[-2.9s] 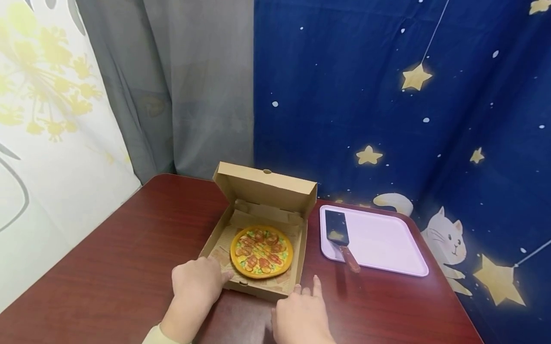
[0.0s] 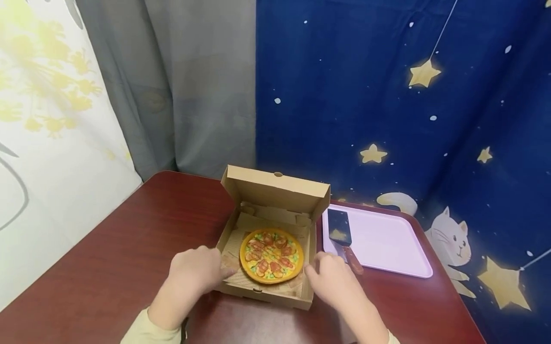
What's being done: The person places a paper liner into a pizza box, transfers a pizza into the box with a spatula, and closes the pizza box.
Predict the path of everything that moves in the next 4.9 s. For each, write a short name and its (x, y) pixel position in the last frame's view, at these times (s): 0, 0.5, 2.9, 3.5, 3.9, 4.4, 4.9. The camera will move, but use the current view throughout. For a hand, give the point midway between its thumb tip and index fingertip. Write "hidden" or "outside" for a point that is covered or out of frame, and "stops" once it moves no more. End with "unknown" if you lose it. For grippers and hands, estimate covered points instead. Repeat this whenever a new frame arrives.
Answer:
cardboard pizza box: (271, 243) (269, 243) (265, 253) stops
left hand: (220, 272) (229, 215) (236, 214) (236, 215) (232, 222) (229, 233) (225, 246)
right hand: (305, 266) (308, 226) (306, 231) (307, 243) (308, 246) (302, 258) (299, 269)

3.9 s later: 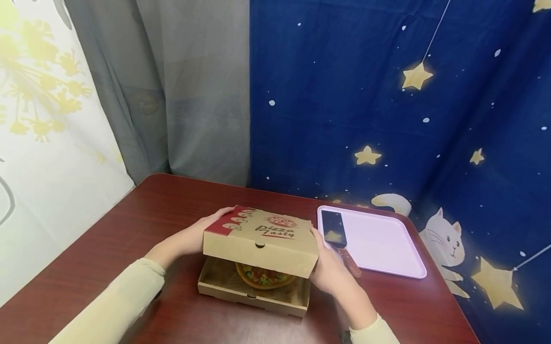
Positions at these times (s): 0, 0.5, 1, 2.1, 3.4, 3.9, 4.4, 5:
left hand: (227, 225) (224, 237) (219, 249) (220, 250) (221, 261) (222, 263) (224, 267) (249, 272)
right hand: (303, 249) (298, 261) (294, 272) (296, 265) (295, 275) (294, 279) (294, 281) (278, 291)

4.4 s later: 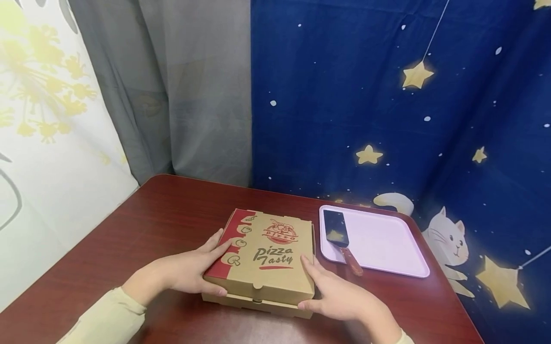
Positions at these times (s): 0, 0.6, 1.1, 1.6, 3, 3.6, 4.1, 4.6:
cardboard pizza box: (263, 261) (266, 261) (265, 260) (265, 260) (266, 259) (265, 250) (267, 249) hidden
left hand: (225, 265) (251, 270) (252, 281) (250, 284) (251, 283) (251, 275) (252, 273) unknown
right hand: (295, 279) (279, 289) (278, 295) unknown

